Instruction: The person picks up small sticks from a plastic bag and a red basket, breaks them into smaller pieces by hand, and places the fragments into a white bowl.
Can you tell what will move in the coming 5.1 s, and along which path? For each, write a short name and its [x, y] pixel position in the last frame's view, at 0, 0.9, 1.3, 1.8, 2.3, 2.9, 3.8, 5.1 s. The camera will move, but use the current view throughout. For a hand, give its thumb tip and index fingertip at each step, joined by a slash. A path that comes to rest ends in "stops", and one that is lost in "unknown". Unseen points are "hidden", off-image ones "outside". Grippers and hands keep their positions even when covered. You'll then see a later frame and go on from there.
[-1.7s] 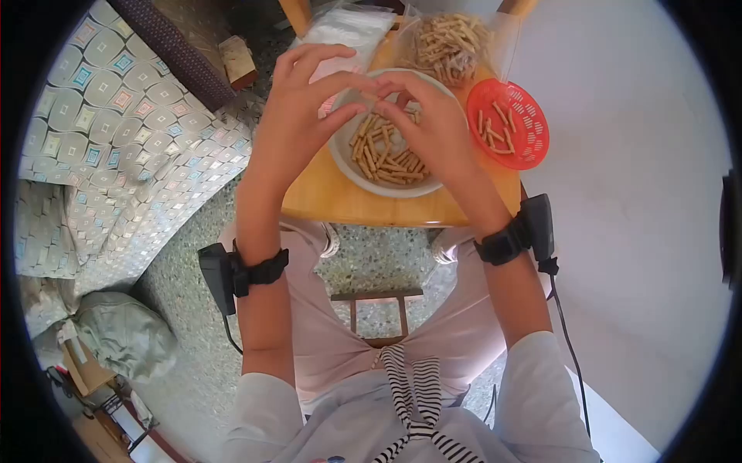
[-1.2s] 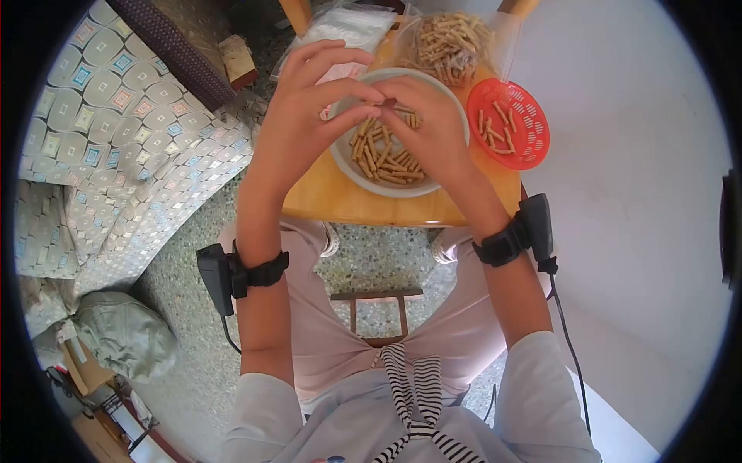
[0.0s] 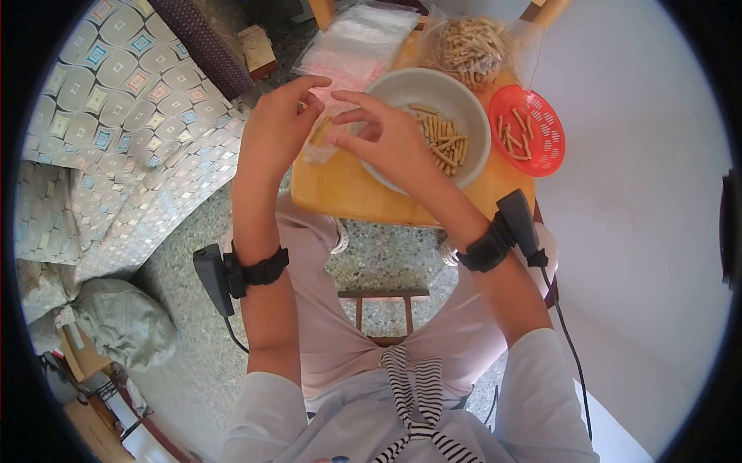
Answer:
small tan stick: hidden hidden [404, 127] [384, 108] [414, 97] [396, 97] [313, 115] hidden
left hand: [316, 109]/[323, 84] [351, 105]/[352, 87] [386, 110]/[386, 88] [376, 113]/[376, 100] [399, 106]/[405, 90] [387, 103]/[388, 90] [317, 118]/[319, 105] [396, 129]/[400, 101]
right hand: [333, 136]/[335, 112] [413, 159]/[409, 155] [407, 126]/[410, 121] [391, 119]/[390, 100] [397, 111]/[405, 98] [398, 107]/[400, 94] [407, 159]/[400, 144] [410, 114]/[415, 103]

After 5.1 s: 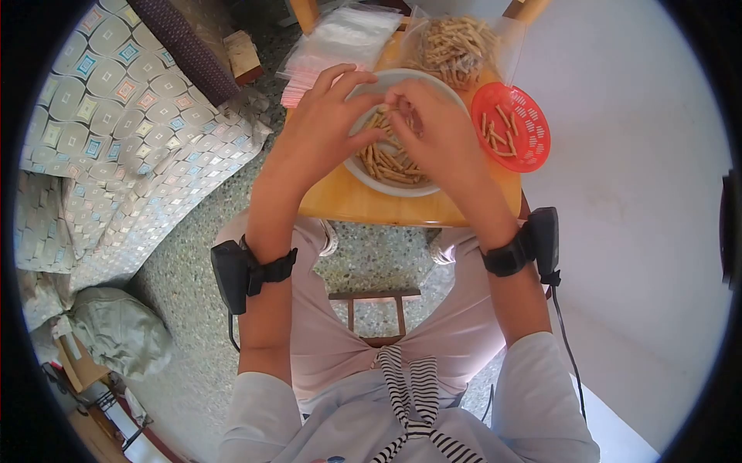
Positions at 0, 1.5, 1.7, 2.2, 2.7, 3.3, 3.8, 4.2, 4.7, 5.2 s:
small tan stick: [386, 108] [357, 95] [344, 100] [301, 127] hidden hidden hidden hidden hidden hidden
small tan stick: hidden hidden hidden hidden hidden hidden [411, 49] [405, 57] [379, 59] [345, 69]
left hand: [377, 130]/[380, 102] [343, 101]/[337, 91] [335, 111]/[334, 103] [304, 135]/[303, 125] [304, 140]/[290, 110] [316, 128]/[309, 106] [333, 102]/[320, 86] [382, 71]/[379, 39] [365, 74]/[355, 53] [343, 82]/[336, 64]
right hand: [390, 115]/[395, 104] [377, 105]/[379, 88] [362, 124]/[363, 113] [395, 166]/[396, 153] [408, 166]/[411, 158] [390, 134]/[396, 133] [405, 66]/[404, 52] [422, 69]/[424, 56] [390, 77]/[393, 60] [348, 102]/[347, 83]

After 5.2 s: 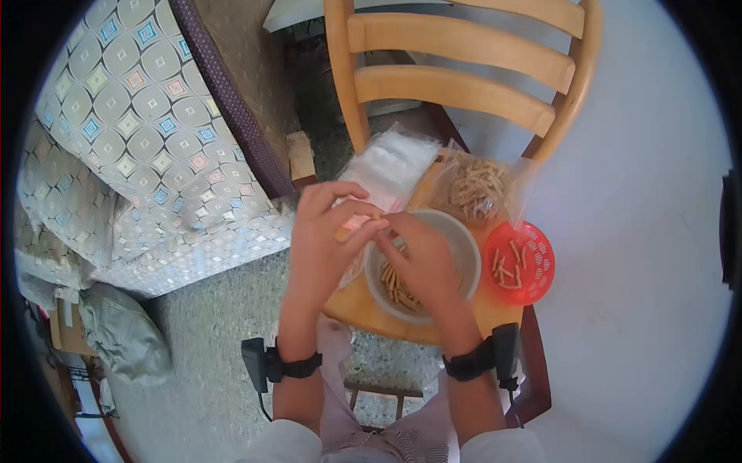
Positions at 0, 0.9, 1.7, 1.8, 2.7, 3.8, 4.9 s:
small clear plastic bag: [351, 270] [341, 270] [356, 238] [356, 240] [367, 252] stops
small tan stick: [379, 216] [329, 256] hidden hidden hidden hidden hidden
small tan stick: hidden hidden [415, 217] [416, 215] [400, 216] [407, 234] [394, 227]
left hand: [376, 229]/[372, 215] [337, 259]/[338, 252] [344, 221]/[341, 213] [348, 236]/[347, 226] [384, 231]/[386, 212] [408, 241]/[403, 233] [387, 235]/[381, 223]
right hand: [379, 243]/[380, 225] [433, 266]/[425, 265] [425, 225]/[422, 213] [425, 224]/[422, 213] [418, 224]/[414, 208] [406, 243]/[404, 230] [405, 235]/[402, 224]

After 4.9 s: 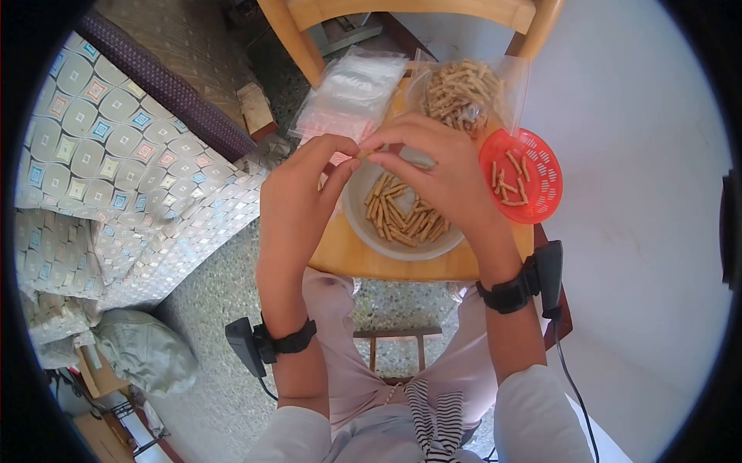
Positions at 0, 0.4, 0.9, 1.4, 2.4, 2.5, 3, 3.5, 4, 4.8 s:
small clear plastic bag: [333, 191] [333, 191] [322, 195] [307, 195] [310, 201] [314, 201] [330, 219] stops
small tan stick: [363, 154] [333, 147] hidden hidden hidden hidden hidden hidden hidden hidden
small tan stick: hidden hidden hidden hidden [392, 166] [389, 167] [370, 167] [368, 161] [369, 159] [357, 161]
left hand: [357, 166]/[347, 153] [324, 161]/[322, 147] [320, 196]/[321, 183] [289, 193]/[289, 181] [293, 195]/[282, 154] [296, 186]/[281, 144] [344, 194]/[332, 140] [348, 174]/[345, 160] [354, 171]/[349, 162] [343, 155]/[340, 155]
right hand: [378, 160]/[371, 147] [371, 175]/[369, 147] [401, 210]/[383, 180] [408, 205]/[400, 187] [399, 171]/[394, 164] [398, 171]/[394, 164] [372, 177]/[373, 164] [373, 171]/[373, 156] [378, 165]/[375, 152] [376, 171]/[374, 161]

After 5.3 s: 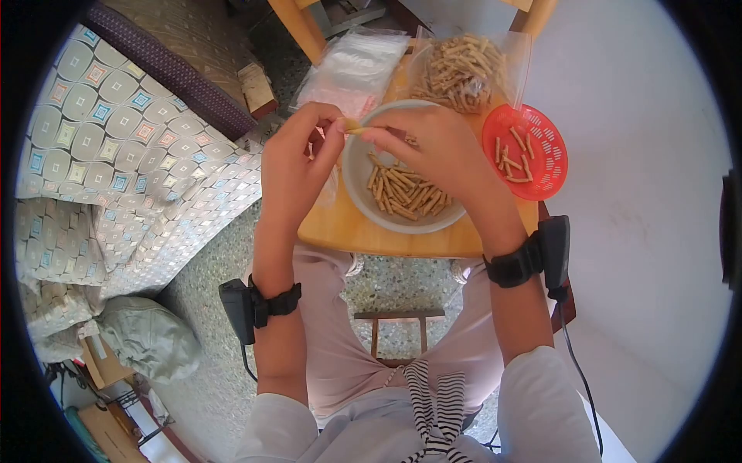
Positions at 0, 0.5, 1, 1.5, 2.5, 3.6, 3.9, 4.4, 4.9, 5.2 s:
small clear plastic bag: [328, 186] [328, 186] [328, 186] [328, 186] [308, 182] [314, 192] stops
small tan stick: [358, 130] [360, 126] [363, 129] [293, 151] hidden hidden hidden hidden hidden hidden
small tan stick: hidden hidden hidden hidden [391, 154] [364, 121] [354, 120] [383, 113] [377, 112] [338, 117]
left hand: [342, 128]/[338, 123] [336, 119]/[334, 119] [359, 143]/[351, 128] [288, 160]/[281, 154] [305, 182]/[295, 174] [316, 155]/[298, 105] [357, 137]/[356, 118] [385, 126]/[378, 106] [372, 124]/[369, 110] [324, 119]/[320, 112]
right hand: [369, 139]/[378, 138] [371, 134]/[378, 124] [381, 122]/[384, 132] [394, 190]/[389, 166] [399, 157]/[400, 154] [380, 127]/[380, 113] [378, 123]/[378, 108] [385, 123]/[385, 107] [390, 120]/[385, 108] [378, 137]/[379, 121]

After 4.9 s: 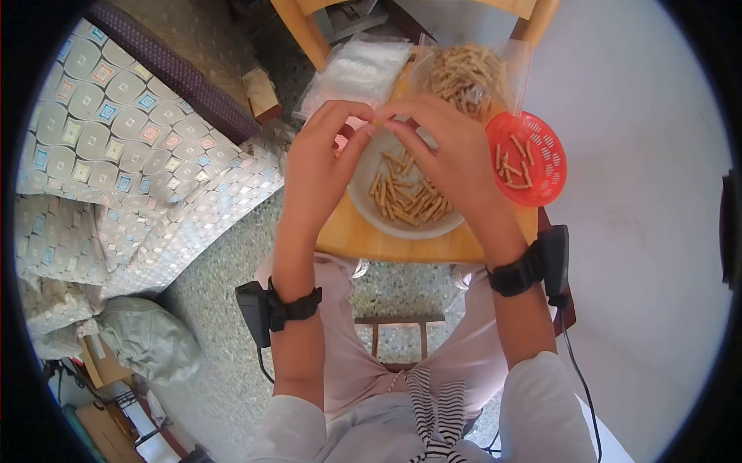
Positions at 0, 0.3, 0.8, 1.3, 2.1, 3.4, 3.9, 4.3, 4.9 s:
small clear plastic bag: [319, 195] [319, 195] [306, 187] [312, 189] [332, 205] [332, 205] [332, 205] [332, 205] [309, 188]
small tan stick: [380, 119] [342, 124] hidden hidden hidden hidden hidden hidden hidden
small tan stick: hidden hidden hidden hidden [385, 149] [375, 127] [363, 121] [307, 174] hidden
left hand: [376, 131]/[373, 116] [329, 125]/[324, 118] [293, 176]/[286, 170] [310, 181]/[310, 158] [324, 149]/[312, 131] [361, 137]/[355, 120] [356, 134]/[347, 121] [329, 173]/[321, 161] [307, 188]/[314, 148]
right hand: [392, 127]/[388, 115] [381, 143]/[382, 128] [395, 173]/[391, 146] [402, 180]/[406, 170] [390, 151]/[389, 140] [378, 137]/[367, 122] [381, 131]/[374, 115] [368, 179]/[358, 153] [411, 203]/[397, 159]

